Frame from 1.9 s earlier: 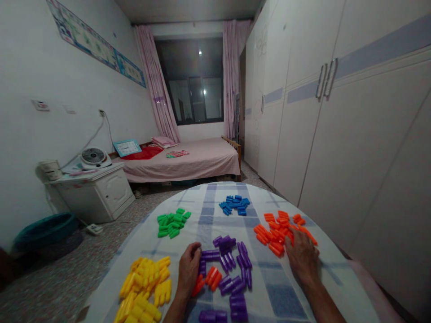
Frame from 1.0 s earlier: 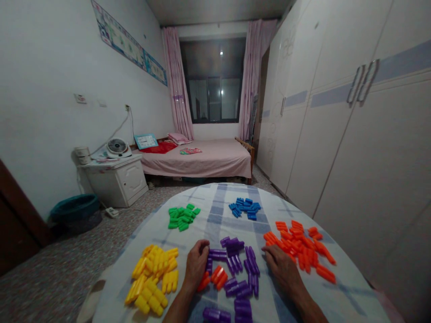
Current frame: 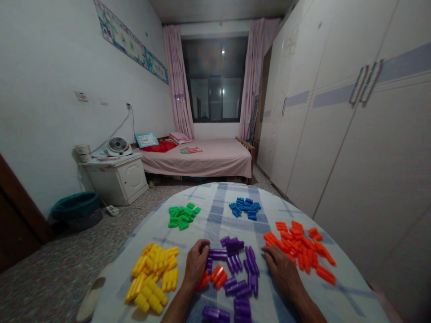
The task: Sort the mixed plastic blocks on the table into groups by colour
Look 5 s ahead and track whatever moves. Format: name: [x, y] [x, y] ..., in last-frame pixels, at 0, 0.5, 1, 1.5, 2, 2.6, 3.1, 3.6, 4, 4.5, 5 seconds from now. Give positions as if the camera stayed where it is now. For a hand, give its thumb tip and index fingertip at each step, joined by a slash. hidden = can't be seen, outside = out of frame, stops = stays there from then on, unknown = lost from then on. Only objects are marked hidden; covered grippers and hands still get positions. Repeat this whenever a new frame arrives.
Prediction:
orange plastic block: [203, 281] [203, 281] [203, 281] [203, 281] [203, 281] [203, 281] [203, 281] [203, 281] [203, 281] [203, 281] [202, 299]
left hand: [208, 246]/[211, 244] [208, 246]/[212, 246] [208, 247]/[212, 246] [207, 247]/[211, 246] [206, 245]/[210, 244] [211, 247]/[214, 247] [212, 248]/[216, 249] stops
right hand: [266, 254]/[261, 252] [266, 254]/[261, 251] [266, 254]/[261, 252] [267, 254]/[261, 251] [266, 254]/[261, 251] [253, 262]/[251, 247] [248, 267]/[247, 249] [232, 274]/[225, 260] [220, 282]/[211, 273] [218, 289]/[209, 279] [210, 299]/[202, 292]

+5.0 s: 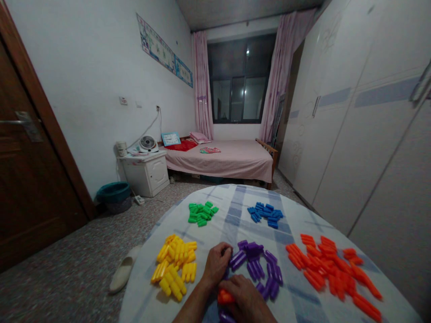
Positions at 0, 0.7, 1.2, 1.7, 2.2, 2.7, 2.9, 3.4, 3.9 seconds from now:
left hand: [230, 249]/[234, 253] [229, 249]/[234, 255] [230, 249]/[234, 255] [230, 249]/[234, 254] [230, 250]/[234, 255] [230, 250]/[235, 255] [230, 250]/[235, 255] [231, 251]/[235, 256] [242, 276]/[242, 257]
right hand: [226, 300]/[219, 291] [289, 267]/[281, 250] [327, 269]/[322, 257] [319, 269]/[316, 260] [323, 268]/[320, 260] [281, 262]/[277, 250] [269, 267]/[267, 256] [274, 261]/[270, 254] [275, 261]/[271, 255]

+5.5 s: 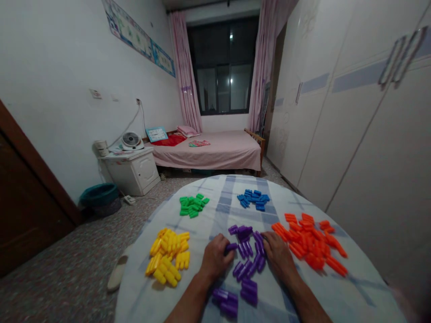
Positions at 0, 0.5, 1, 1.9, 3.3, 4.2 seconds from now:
pile of purple blocks: [246, 253] [246, 253] [247, 258] [245, 241] [238, 241] [239, 241]
left hand: [230, 253]/[230, 253] [227, 243]/[230, 236] [241, 247]/[242, 237] [249, 276]/[243, 235] [210, 230]/[212, 225] [223, 234]/[226, 242]
right hand: [264, 240]/[259, 237] [265, 241]/[260, 237] [264, 240]/[260, 238] [266, 240]/[260, 236] [268, 241]/[263, 235] [255, 253]/[261, 270]

